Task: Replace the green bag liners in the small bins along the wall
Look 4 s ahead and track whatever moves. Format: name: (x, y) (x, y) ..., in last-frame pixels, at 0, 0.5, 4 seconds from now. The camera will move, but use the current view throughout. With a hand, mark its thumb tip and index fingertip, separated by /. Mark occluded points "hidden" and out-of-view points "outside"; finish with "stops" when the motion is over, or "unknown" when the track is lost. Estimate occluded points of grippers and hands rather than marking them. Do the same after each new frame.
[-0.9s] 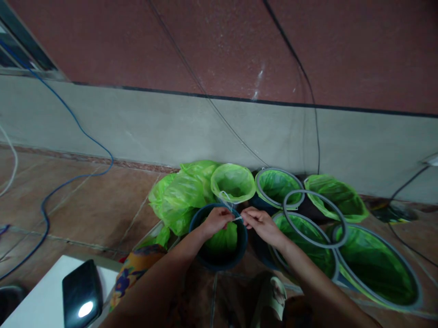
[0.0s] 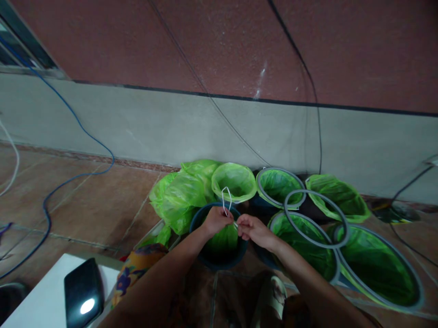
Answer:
left hand: (233, 222)/(233, 222) (229, 218)/(238, 212) (220, 201)/(220, 208)
right hand: (235, 227)/(237, 225) (235, 224)/(234, 225) (211, 242)/(217, 247)

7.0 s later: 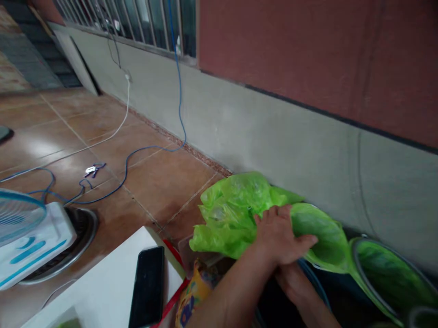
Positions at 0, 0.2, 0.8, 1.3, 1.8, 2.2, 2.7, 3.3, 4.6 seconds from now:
empty green plastic bin liner: (223, 240) (293, 264) (313, 324) (351, 321) outside outside outside (285, 287) outside
left hand: (320, 241)/(293, 210) (339, 304)/(316, 260) outside outside outside outside (369, 306)/(373, 297) (365, 306)/(372, 303) (367, 282)/(371, 258)

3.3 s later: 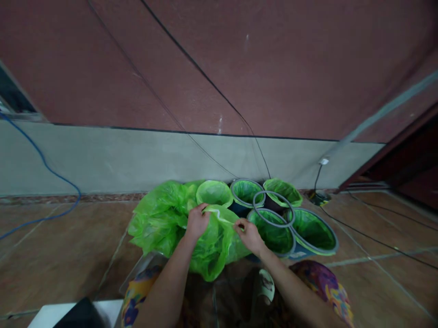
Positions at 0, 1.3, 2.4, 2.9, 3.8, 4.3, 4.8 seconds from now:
empty green plastic bin liner: (215, 241) (255, 237) (221, 262) (226, 273) (200, 293) (187, 302) (220, 287)
left hand: (207, 211)/(212, 209) (184, 201)/(189, 192) (199, 261)/(209, 254) (209, 276)/(204, 273) (181, 321)/(177, 295) outside/(147, 299) outside/(161, 317)
right hand: (235, 225)/(236, 229) (305, 214)/(298, 211) outside/(240, 306) (257, 246)/(253, 237) (237, 262)/(226, 289) (249, 268)/(236, 247) (272, 238)/(257, 253)

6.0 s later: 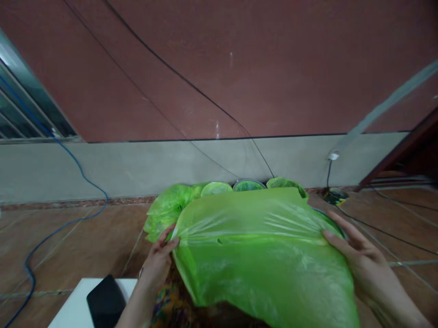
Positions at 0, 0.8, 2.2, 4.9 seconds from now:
empty green plastic bin liner: (264, 253) (265, 224) (272, 269) (217, 241)
left hand: (180, 239)/(177, 224) (200, 234)/(199, 214) (208, 262)/(217, 243) (207, 238)/(210, 237)
right hand: (322, 232)/(326, 214) (323, 254)/(317, 223) (316, 231)/(312, 239) (225, 233)/(225, 229)

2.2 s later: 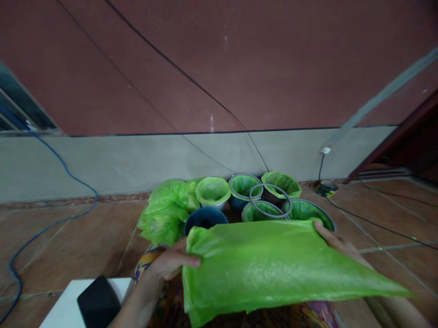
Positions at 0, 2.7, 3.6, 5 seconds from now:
empty green plastic bin liner: (267, 264) (212, 237) (214, 232) (213, 236)
left hand: (202, 261)/(211, 241) (202, 234)/(206, 233) (187, 226)/(190, 225) (187, 214)/(189, 219)
right hand: (310, 224)/(305, 232) (220, 228)/(220, 224) unknown

